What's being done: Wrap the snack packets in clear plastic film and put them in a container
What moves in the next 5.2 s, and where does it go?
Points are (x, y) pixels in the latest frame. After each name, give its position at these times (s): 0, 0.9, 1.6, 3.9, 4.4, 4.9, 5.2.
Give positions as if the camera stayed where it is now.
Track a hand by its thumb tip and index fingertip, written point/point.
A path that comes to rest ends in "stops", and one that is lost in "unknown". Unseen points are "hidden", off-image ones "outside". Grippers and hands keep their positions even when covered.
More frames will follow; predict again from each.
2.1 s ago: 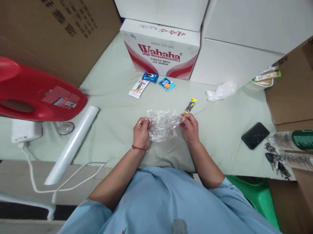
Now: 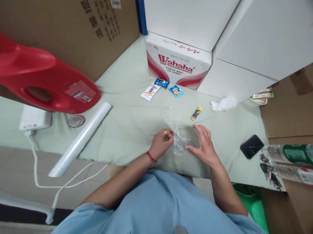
clear plastic film sheet: (176, 132) (170, 133) (176, 133) (171, 131) stops
white snack packet: (151, 92) (151, 92) (151, 92) (151, 92) (149, 95) (209, 116) (199, 111)
light blue cracker packet: (176, 91) (176, 91) (176, 91) hidden (156, 97) (212, 121) (196, 116)
left hand: (174, 139)/(171, 141) (156, 135)/(149, 120) (166, 121)/(166, 124) (157, 134)/(158, 121) stops
right hand: (183, 146)/(192, 126) (187, 130)/(185, 131) (182, 125)/(183, 120) unknown

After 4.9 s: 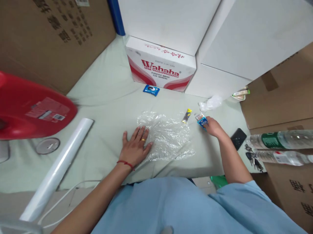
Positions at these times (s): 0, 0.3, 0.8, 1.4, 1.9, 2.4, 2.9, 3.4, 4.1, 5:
clear plastic film sheet: (166, 136) (166, 136) (166, 136) (166, 136) (166, 136) (166, 136) (166, 136) (161, 138) (154, 131) (158, 127)
white snack packet: (200, 118) (190, 116) (159, 133) (156, 135) (163, 134) stops
light blue cracker packet: (203, 122) (189, 120) (178, 127) (165, 137) (169, 126) (158, 133) (160, 134) (165, 133) stops
left hand: (151, 142)/(150, 129) (151, 142)/(150, 129) (151, 142)/(150, 129) (151, 142)/(150, 130) (151, 142)/(150, 130) (150, 142)/(149, 129) (148, 143)/(149, 131) (131, 157)/(140, 141) (126, 139)/(123, 133) (141, 129)/(140, 136)
right hand: (205, 122)/(206, 122) (192, 124)/(189, 119) (167, 134)/(164, 133) (167, 135)/(158, 130) (172, 121)/(167, 122) (157, 137)/(155, 128) (158, 142)/(154, 131) (179, 160)/(175, 146) (176, 123)/(175, 126) (173, 125)/(170, 127)

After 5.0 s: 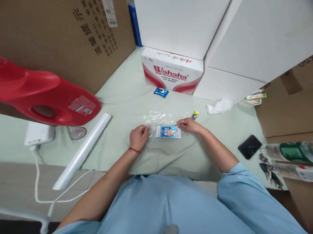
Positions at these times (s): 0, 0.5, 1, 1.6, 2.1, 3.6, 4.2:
white snack packet: (168, 133) (168, 133) (168, 133) (168, 133) (160, 132) (162, 130) (165, 124)
left hand: (148, 126)/(147, 133) (146, 137)/(145, 131) (166, 135)/(172, 131) (168, 135)/(172, 132) (146, 131)/(152, 129) (168, 142)/(171, 135) (155, 144)/(159, 142)
right hand: (179, 125)/(175, 127) (182, 124)/(181, 127) (187, 116)/(185, 117) (169, 120)/(165, 122) (167, 144)/(163, 136) (167, 125)/(166, 127) (167, 128)/(166, 126)

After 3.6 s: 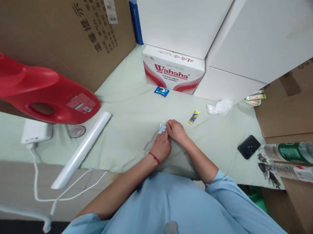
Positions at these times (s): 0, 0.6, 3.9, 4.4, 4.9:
clear plastic film sheet: (163, 129) (165, 123) (202, 104) stops
clear plastic film sheet: hidden hidden (189, 144) (183, 146) (177, 144)
white snack packet: (162, 129) (165, 123) (202, 104) stops
left hand: (168, 141)/(171, 134) (155, 144)/(159, 141) (168, 143)/(170, 142) (170, 142)/(170, 142) (161, 134)/(172, 135)
right hand: (167, 124)/(166, 126) (167, 127)/(166, 126) (186, 135)/(187, 135) (184, 138)/(184, 138) (187, 136)/(187, 138)

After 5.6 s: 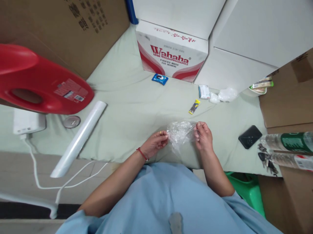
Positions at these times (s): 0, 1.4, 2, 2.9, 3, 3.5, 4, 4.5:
clear plastic film sheet: (181, 135) (175, 125) (169, 131) (147, 131) (152, 131) (166, 131) stops
dark blue cookie packet: (160, 79) (160, 79) (160, 79) (160, 79) (160, 79) (160, 79) (160, 79) (166, 83)
left hand: (169, 137)/(167, 137) (150, 129)/(147, 122) (162, 130)/(162, 127) (133, 144)/(128, 139) (128, 148)/(123, 142) (151, 126)/(153, 119) (152, 126)/(153, 116) (152, 126)/(153, 116)
right hand: (197, 123)/(198, 126) (209, 137)/(208, 138) (167, 158)/(165, 159) (167, 122)/(166, 124) (177, 117)/(176, 120) (189, 117)/(187, 123) (177, 95)/(175, 95) (170, 85)/(170, 81)

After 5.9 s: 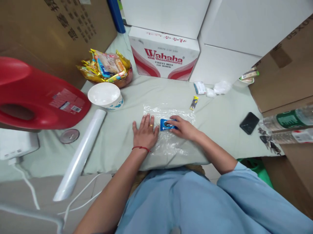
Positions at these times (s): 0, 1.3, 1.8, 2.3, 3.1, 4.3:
clear plastic film sheet: (169, 131) (169, 131) (167, 133) (166, 121) (168, 120) (168, 119)
yellow and black snack packet: (194, 103) (164, 130) (172, 132) stops
right hand: (173, 126)/(167, 120) (169, 132)/(168, 128) (188, 154)/(184, 150) (186, 119)/(185, 120) (180, 106)/(180, 105) (170, 106)/(171, 106)

